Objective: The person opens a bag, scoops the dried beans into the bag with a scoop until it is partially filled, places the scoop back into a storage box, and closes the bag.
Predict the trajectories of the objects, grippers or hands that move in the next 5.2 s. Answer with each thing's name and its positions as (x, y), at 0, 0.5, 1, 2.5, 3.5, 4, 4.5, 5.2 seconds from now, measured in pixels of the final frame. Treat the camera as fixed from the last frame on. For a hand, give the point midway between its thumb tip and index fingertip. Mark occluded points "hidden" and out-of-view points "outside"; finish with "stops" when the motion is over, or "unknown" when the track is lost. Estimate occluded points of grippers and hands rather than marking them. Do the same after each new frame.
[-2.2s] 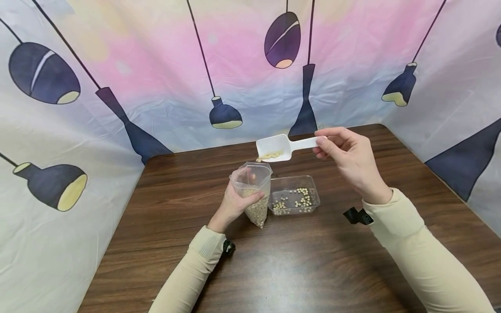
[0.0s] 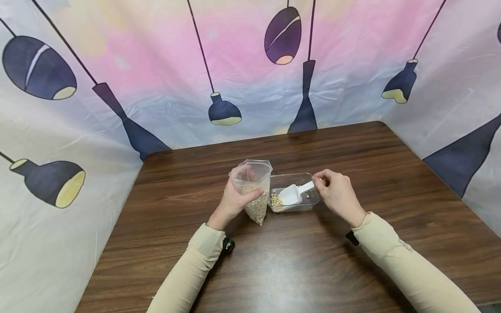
white plastic scoop: (294, 193) (292, 196) (294, 193) (282, 147) (296, 182) (307, 190) (302, 192) (291, 196)
right hand: (307, 179) (307, 185) (312, 181) (312, 132) (296, 177) (305, 176) (310, 173) (309, 187)

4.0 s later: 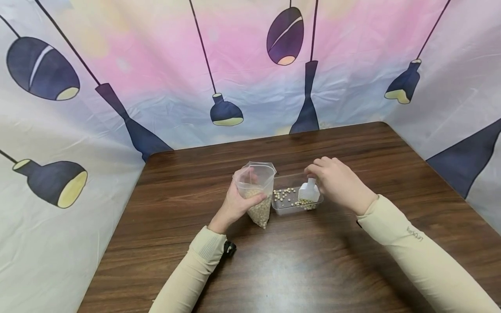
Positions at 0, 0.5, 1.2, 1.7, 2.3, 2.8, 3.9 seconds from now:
white plastic scoop: (309, 191) (304, 193) (293, 197) (297, 190) (305, 160) (286, 146) (309, 181)
right hand: (308, 177) (313, 174) (312, 188) (317, 185) (332, 154) (318, 135) (305, 165)

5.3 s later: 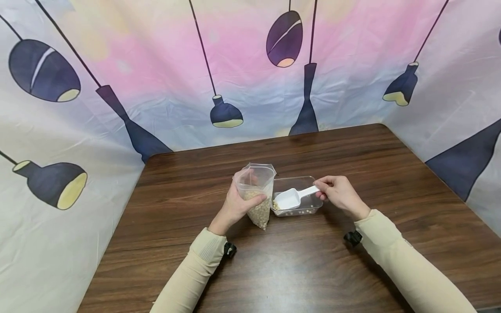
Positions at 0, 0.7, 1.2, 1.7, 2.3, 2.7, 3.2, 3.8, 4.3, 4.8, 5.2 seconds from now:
white plastic scoop: (293, 197) (298, 187) (296, 156) (279, 161) (307, 185) (310, 192) (304, 197) (292, 199) (294, 195) (302, 173) (292, 153)
right hand: (310, 185) (318, 178) (323, 147) (303, 149) (306, 173) (306, 177) (313, 177) (311, 191) (314, 185) (325, 165) (323, 143)

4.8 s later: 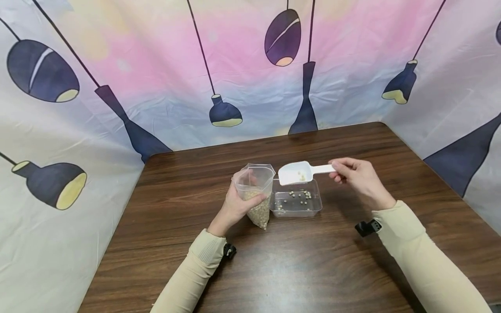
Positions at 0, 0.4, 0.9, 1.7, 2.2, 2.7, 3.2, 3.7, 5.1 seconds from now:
white plastic scoop: (301, 172) (291, 152) (287, 154) (301, 198) stops
left hand: (251, 184) (251, 184) (250, 184) (240, 166) (238, 164) (240, 163) (246, 167) (221, 174) (222, 187)
right hand: (324, 164) (322, 142) (313, 148) (319, 192) (307, 208) (314, 204) (272, 189) (263, 177) (264, 176)

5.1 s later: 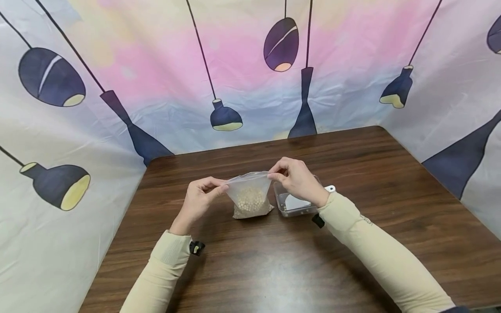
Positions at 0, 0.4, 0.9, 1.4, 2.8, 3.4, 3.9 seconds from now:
left hand: (222, 188) (225, 186) (224, 188) (225, 188) (236, 183) stops
right hand: (263, 178) (258, 178) (261, 180) (258, 179) (247, 182) (242, 182) (241, 186)

